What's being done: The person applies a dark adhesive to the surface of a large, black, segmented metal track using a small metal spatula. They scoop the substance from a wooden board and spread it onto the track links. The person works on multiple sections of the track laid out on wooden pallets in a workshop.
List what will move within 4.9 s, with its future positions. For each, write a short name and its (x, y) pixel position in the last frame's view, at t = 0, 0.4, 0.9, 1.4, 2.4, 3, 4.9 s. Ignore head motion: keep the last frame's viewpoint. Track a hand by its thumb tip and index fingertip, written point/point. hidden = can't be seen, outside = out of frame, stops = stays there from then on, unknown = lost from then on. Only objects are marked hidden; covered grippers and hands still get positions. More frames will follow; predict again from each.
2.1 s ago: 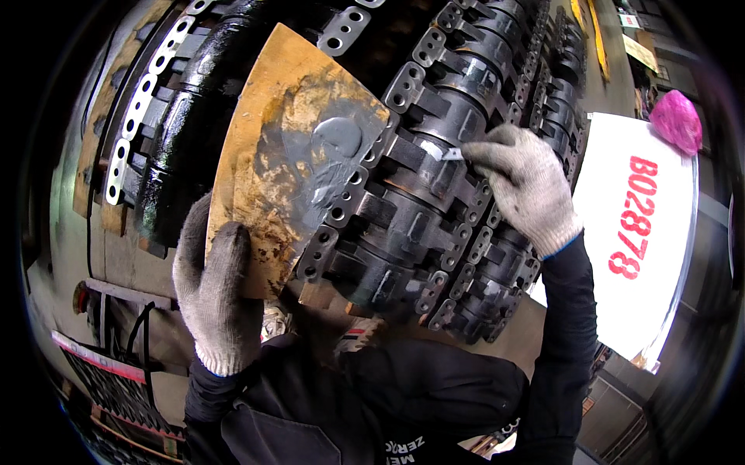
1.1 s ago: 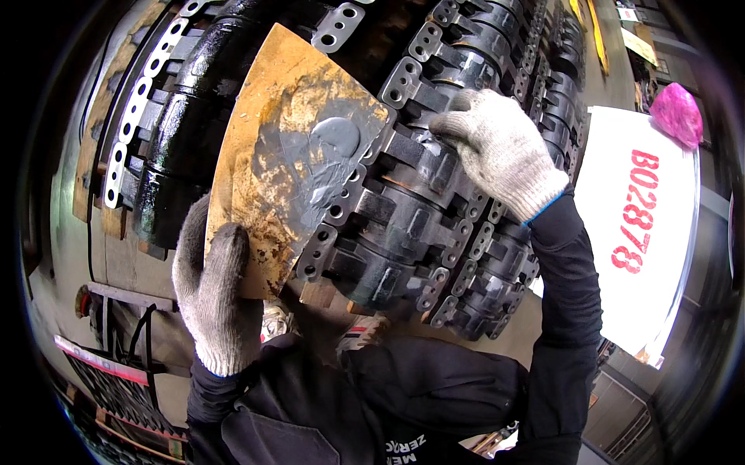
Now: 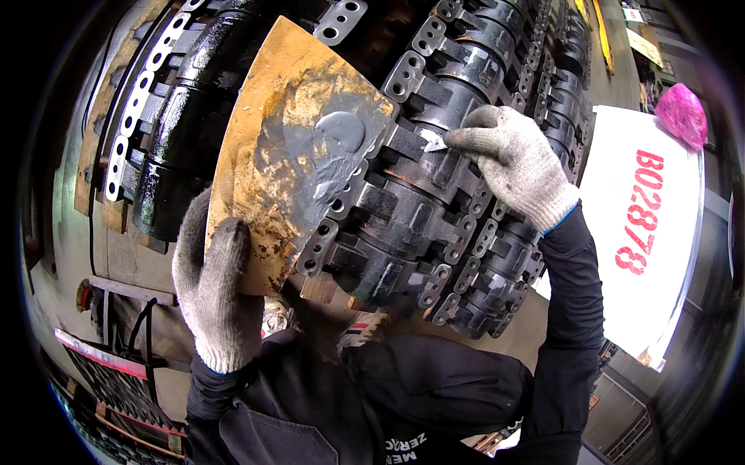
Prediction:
right hand: (485, 154)/(456, 136) (487, 159)/(457, 142) (486, 157)/(456, 141) (493, 165)/(463, 145) (484, 157)/(453, 139) (489, 160)/(459, 142) (489, 133)/(462, 123)

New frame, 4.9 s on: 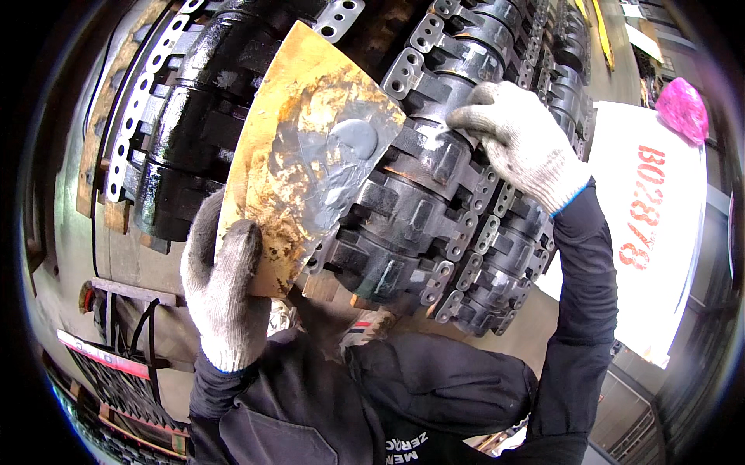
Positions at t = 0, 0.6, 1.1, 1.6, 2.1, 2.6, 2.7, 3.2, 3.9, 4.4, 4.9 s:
wooden board with gray adhesive: (305, 156) (302, 157) (303, 156) (301, 158) (299, 157) (301, 159) (299, 158) (299, 159) (305, 162) (362, 155) (355, 149)
small metal spatula: (446, 129) (436, 124) (421, 118) (447, 138) (427, 120) (449, 131) (447, 124) (442, 128) (442, 109) (408, 198) (450, 168)
left hand: (236, 230)/(227, 193) (234, 233)/(226, 194) (236, 234)/(230, 193) (233, 234)/(228, 195) (238, 236)/(226, 194) (234, 234)/(224, 196) (238, 238)/(223, 197) (238, 238)/(222, 196) (243, 230)/(240, 191) (295, 192)/(331, 174) (295, 194)/(325, 172)
right hand: (490, 129)/(462, 120) (467, 122)/(448, 112) (458, 118)/(438, 108) (488, 135)/(463, 124) (465, 119)/(444, 111) (486, 130)/(461, 116) (484, 127)/(460, 114) (481, 126)/(455, 114) (489, 126)/(466, 108) (429, 218)/(430, 202) (475, 194)/(473, 163)

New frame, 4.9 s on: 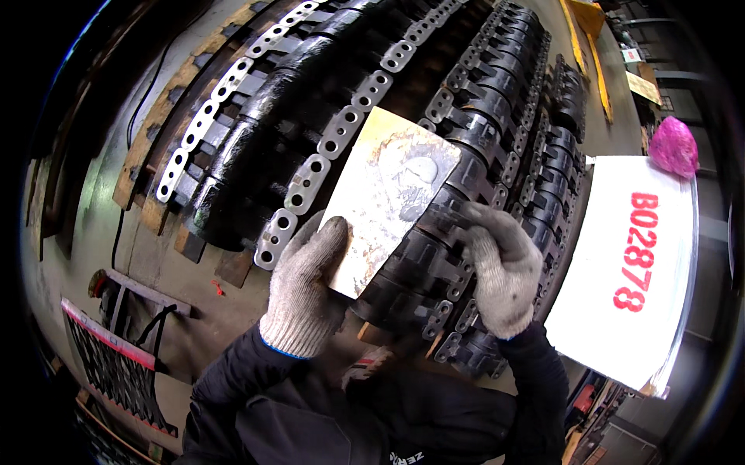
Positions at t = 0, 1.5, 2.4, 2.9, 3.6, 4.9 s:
wooden board with gray adhesive: (382, 195) (333, 184) (324, 186) (328, 187) (331, 190) (347, 182)
small metal spatula: (452, 214) (441, 176) (459, 186) (442, 190) (444, 193) (458, 203)
left hand: (335, 222)/(356, 212) (304, 260)/(278, 210) (289, 240)/(280, 206) (293, 246)/(285, 216) (296, 249)/(286, 217) (304, 217)/(307, 198)
right hand: (470, 234)/(469, 210) (470, 183)/(453, 171) (477, 189)/(470, 179) (477, 198)/(454, 183) (484, 204)/(459, 189) (474, 221)/(470, 202)

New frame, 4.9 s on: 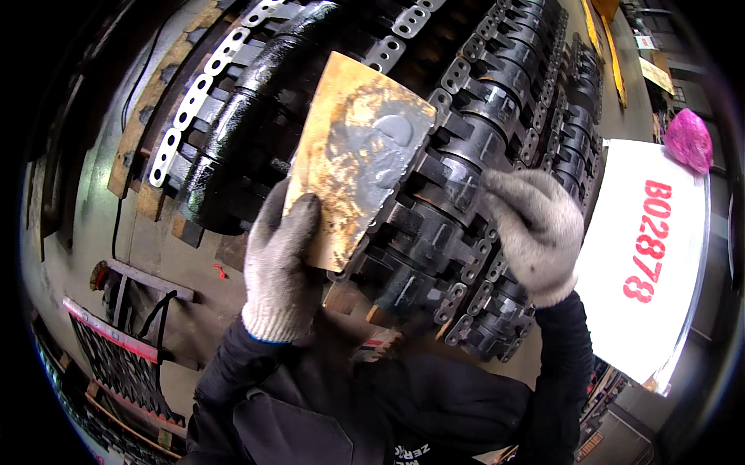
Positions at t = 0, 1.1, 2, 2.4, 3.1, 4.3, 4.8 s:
wooden board with gray adhesive: (354, 157) (380, 162) (384, 162) (359, 152) (350, 156) (348, 161) (362, 167)
small metal spatula: (477, 181) (416, 204) (420, 204) (474, 174) (462, 171) (464, 171) (472, 172)
left hand: (305, 198)/(310, 175) (351, 205)/(338, 181) (360, 206)/(345, 182) (324, 198)/(310, 175) (319, 198)/(303, 178) (315, 203)/(296, 183) (320, 200)/(318, 184)
right hand: (494, 202)/(492, 181) (443, 235)/(439, 211) (443, 229)/(440, 208) (490, 187)/(488, 171) (496, 176)/(476, 164) (496, 170)/(473, 161) (503, 182)/(490, 165)

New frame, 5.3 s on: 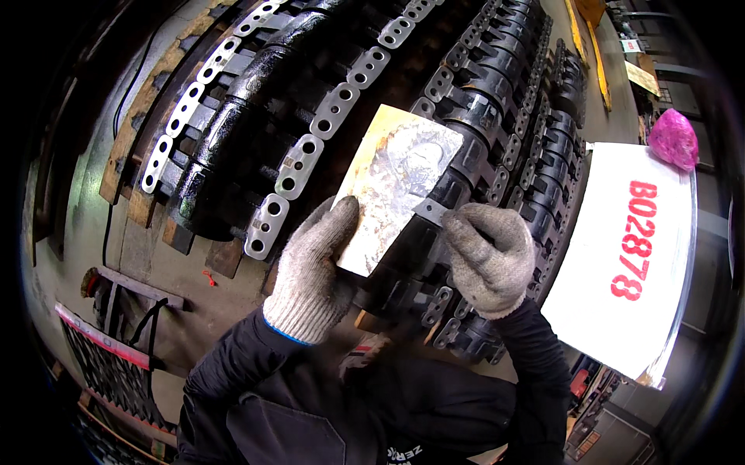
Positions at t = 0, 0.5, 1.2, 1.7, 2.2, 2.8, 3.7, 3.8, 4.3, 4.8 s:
wooden board with gray adhesive: (393, 184) (389, 184) (367, 165) (337, 161) (338, 163) (337, 167) (342, 172) stops
small metal spatula: (432, 212) (435, 222) (468, 194) (436, 161) (449, 173) (445, 170) (446, 180) (454, 186) (438, 181) (447, 167)
left hand: (345, 201)/(371, 196) (347, 202)/(369, 196) (304, 195)/(327, 182) (295, 209)/(291, 182) (289, 209)/(290, 181) (305, 244)/(292, 199) (309, 260)/(289, 196) (311, 260)/(288, 197) (314, 253)/(298, 204) (312, 244)/(297, 199)
right hand: (451, 235)/(454, 225) (456, 241)/(448, 225) (480, 210)/(475, 196) (469, 161)/(447, 154) (483, 174)/(458, 164) (475, 169)/(455, 161) (484, 181)/(461, 174) (488, 182)/(465, 174) (475, 178)/(450, 169) (479, 172)/(456, 159)

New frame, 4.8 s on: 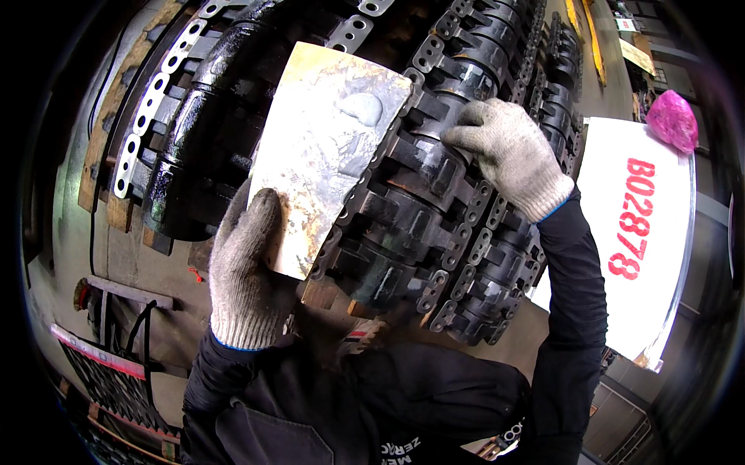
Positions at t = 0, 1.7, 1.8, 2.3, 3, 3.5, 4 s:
wooden board with gray adhesive: (325, 153) (292, 153) (286, 152) (246, 165) (280, 210) (226, 287) (247, 280)
small metal spatula: (440, 143) (449, 142) (464, 153) (514, 192) (445, 295) (442, 292) (413, 297)
left hand: (293, 236)/(273, 189) (283, 249)/(244, 189) (271, 247)/(240, 191) (230, 253)/(209, 213) (266, 381)/(209, 250) (241, 422)/(186, 326) (242, 370)/(225, 312)
right hand: (475, 148)/(449, 135) (482, 146)/(463, 133) (476, 144)/(459, 130) (524, 214)/(525, 194) (454, 308)/(459, 278) (457, 314)/(455, 282) (437, 315)/(440, 288)

